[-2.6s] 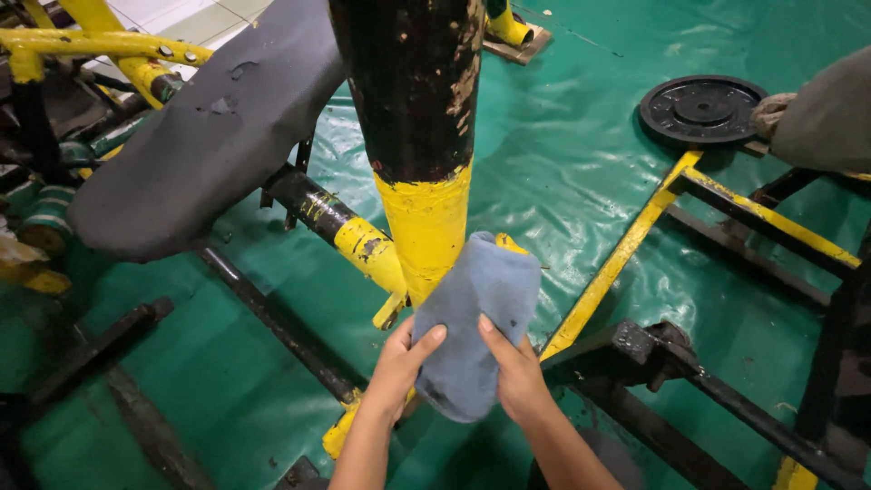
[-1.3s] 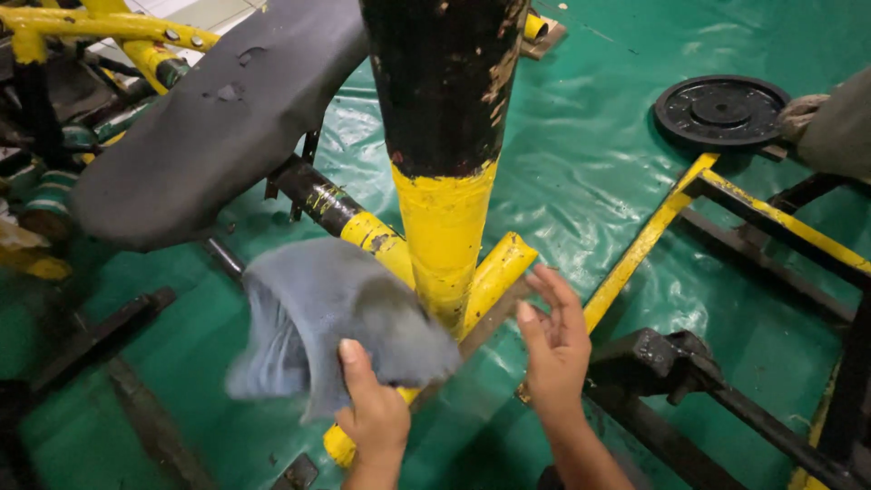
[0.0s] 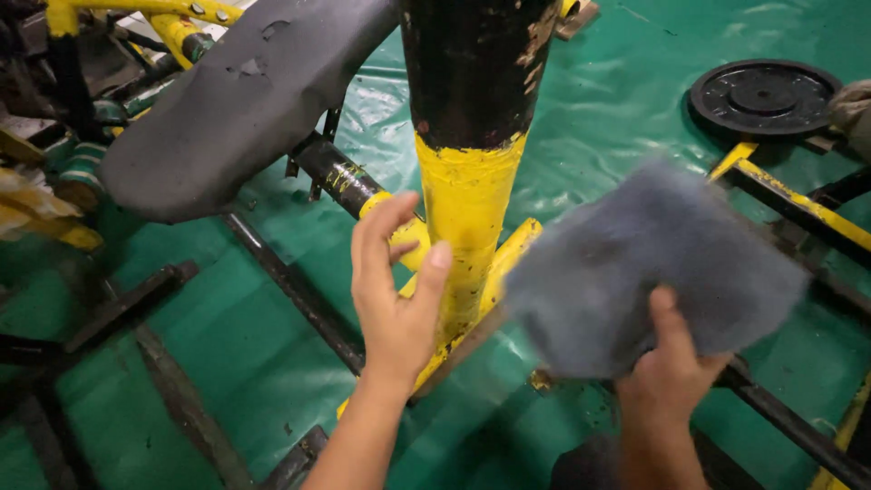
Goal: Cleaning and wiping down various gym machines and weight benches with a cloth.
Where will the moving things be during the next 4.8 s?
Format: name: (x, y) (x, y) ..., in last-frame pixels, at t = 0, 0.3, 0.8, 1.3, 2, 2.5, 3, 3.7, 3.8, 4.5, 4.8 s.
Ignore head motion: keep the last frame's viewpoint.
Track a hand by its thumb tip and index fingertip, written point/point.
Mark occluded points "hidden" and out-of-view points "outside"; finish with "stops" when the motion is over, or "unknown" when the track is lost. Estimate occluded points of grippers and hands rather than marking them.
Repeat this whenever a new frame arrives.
blue cleaning cloth: (653, 272) (548, 170) (562, 178) (509, 277) (498, 299) (524, 253) (510, 294) (459, 368) (440, 384) (416, 367) (415, 368)
left hand: (447, 252)/(412, 204) (474, 190)/(393, 136) (486, 213)/(411, 156) (483, 213)/(410, 153) (460, 309)/(425, 274) (452, 298)/(421, 260) (459, 309)/(438, 288) (391, 374)/(373, 365) (403, 396)/(383, 385) (393, 444)/(356, 412) (382, 446)/(348, 412)
right hand: (642, 290)/(687, 257) (502, 224)/(511, 198) (544, 206)/(533, 181) (512, 277)/(496, 273) (504, 296)/(489, 286) (536, 265)/(505, 251) (510, 294)/(488, 291) (465, 359)/(460, 371) (449, 363)/(447, 371) (404, 393)/(393, 384) (411, 380)/(397, 371)

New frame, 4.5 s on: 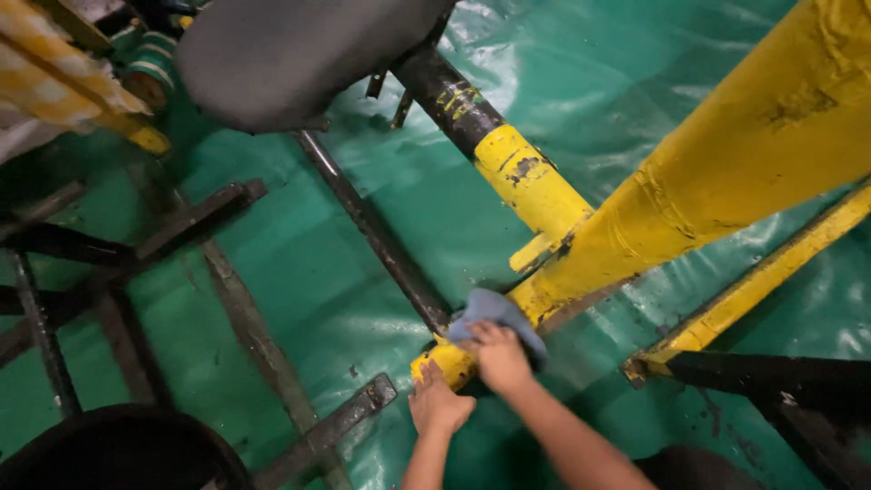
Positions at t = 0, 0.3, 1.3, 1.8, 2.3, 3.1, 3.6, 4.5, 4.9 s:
blue cleaning cloth: (495, 324) (493, 324) (728, 272) (589, 362) (496, 275) (494, 108) (482, 102) (504, 128) (595, 313)
left hand: (466, 400)/(427, 359) (454, 400)/(419, 358) (613, 315)/(596, 234) (557, 356)/(516, 290) (470, 270)/(463, 264) (502, 152)/(524, 114) (481, 146)/(507, 103) (526, 199)/(542, 155) (607, 345)/(606, 325)
right hand: (480, 349)/(467, 337) (487, 336)/(472, 324) (725, 288)/(776, 262) (610, 342)/(608, 302) (595, 302)/(603, 200) (528, 167)/(549, 136) (516, 169)/(545, 130) (538, 171)/(573, 139) (627, 350)/(644, 314)

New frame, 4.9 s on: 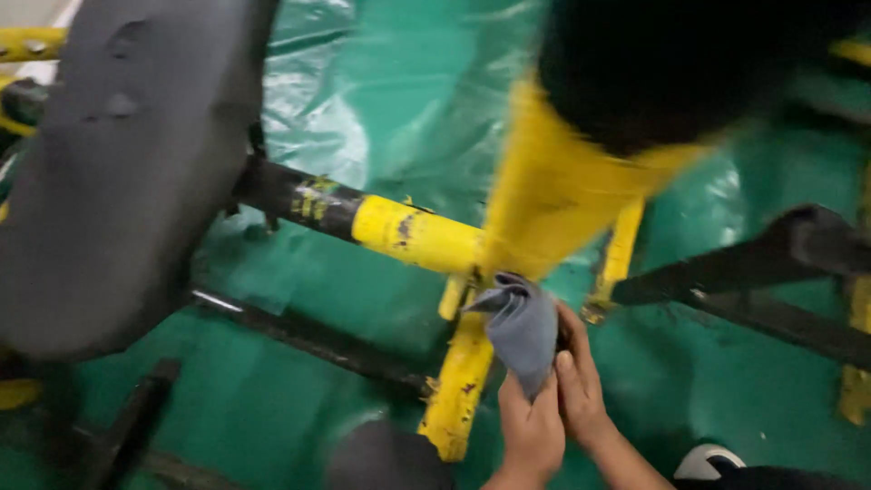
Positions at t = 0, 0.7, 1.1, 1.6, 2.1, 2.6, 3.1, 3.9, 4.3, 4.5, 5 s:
blue cleaning cloth: (520, 329) (766, 228) outside outside (867, 206) outside outside outside outside outside outside
left hand: (543, 355)/(535, 331) (750, 232)/(724, 199) outside/(807, 184) outside outside outside outside outside outside outside outside
right hand: (560, 349)/(557, 305) (772, 291)/(805, 228) outside outside (845, 233)/(848, 218) outside outside outside outside outside outside

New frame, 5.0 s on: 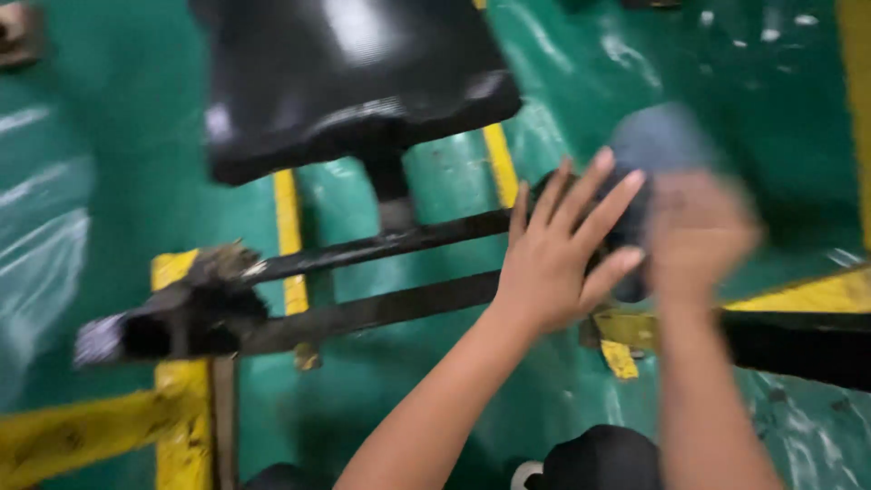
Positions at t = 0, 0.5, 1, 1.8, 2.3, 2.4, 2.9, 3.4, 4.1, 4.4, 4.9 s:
blue cleaning cloth: (660, 170) (470, 289) (348, 319) (310, 351) (336, 438) (284, 381) (340, 424) (354, 177) outside outside outside
left hand: (630, 255)/(625, 179) (329, 370)/(310, 340) (263, 359)/(188, 354) (280, 376)/(217, 361) (262, 394)/(225, 357) (250, 389)/(215, 364) (203, 385)/(183, 362) (206, 356)/(155, 310) (295, 39)/outside (247, 51)/outside (275, 47)/outside
right hand: (688, 190)/(687, 205) (434, 307)/(441, 277) (348, 341)/(325, 324) (318, 383)/(303, 362) (345, 435)/(316, 421) (313, 390)/(291, 365) (324, 395)/(305, 373) (389, 162)/(338, 103) outside (288, 73)/(260, 8) (264, 26)/outside

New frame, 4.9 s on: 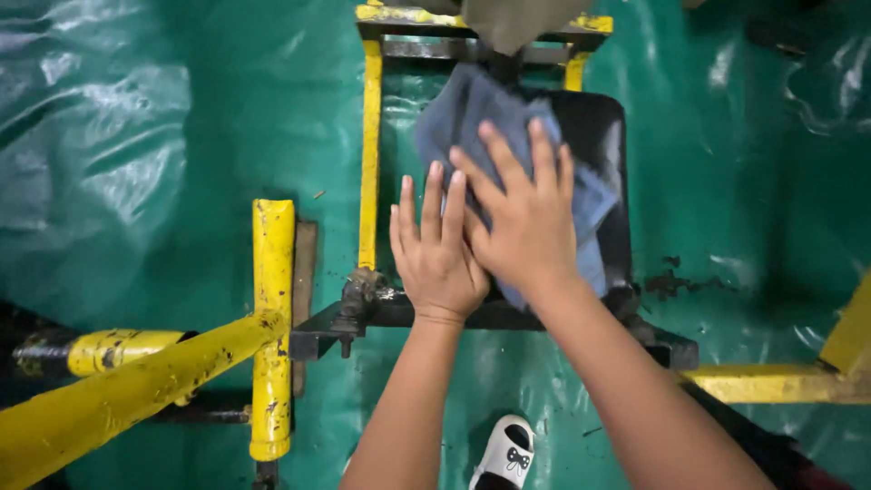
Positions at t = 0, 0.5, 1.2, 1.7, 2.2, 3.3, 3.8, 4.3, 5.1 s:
blue cleaning cloth: (517, 184) (544, 445) outside hidden hidden hidden hidden hidden hidden
left hand: (470, 227)/(457, 173) (481, 404)/(454, 334) unknown
right hand: (464, 204)/(463, 149) (567, 419)/(545, 367) outside outside unknown

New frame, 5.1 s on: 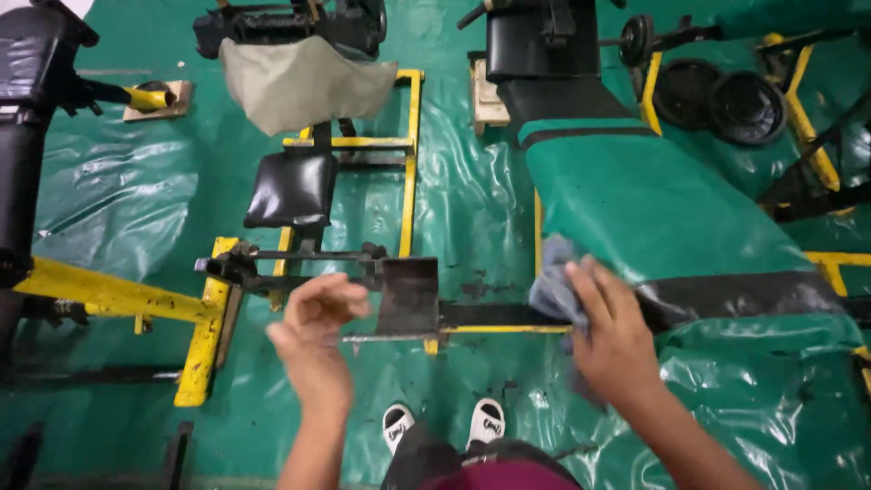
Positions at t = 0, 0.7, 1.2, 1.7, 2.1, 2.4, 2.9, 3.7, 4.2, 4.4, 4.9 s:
blue cleaning cloth: (565, 297) (561, 315) (444, 271) (515, 311) (578, 321) (533, 306) (705, 365) (739, 232) (698, 210) (680, 181) (771, 268)
left hand: (293, 323)/(348, 279) (403, 344)/(397, 316) (395, 342)/(358, 265) (396, 342)/(362, 236) (421, 373)/(420, 350) (499, 392)/(503, 370) (693, 306)/(694, 287) (746, 264)/(701, 207) (767, 285)/(725, 216) (747, 281)/(715, 227) (746, 275)/(719, 212)
right hand: (570, 328)/(556, 272) (574, 343)/(573, 293) (462, 284)/(451, 229) (525, 310)/(500, 291) (573, 358)/(560, 309) (542, 349)/(522, 306) (728, 374)/(707, 350) (672, 227)/(649, 197) (656, 211)/(628, 186) (633, 170)/(624, 148) (737, 286)/(704, 264)

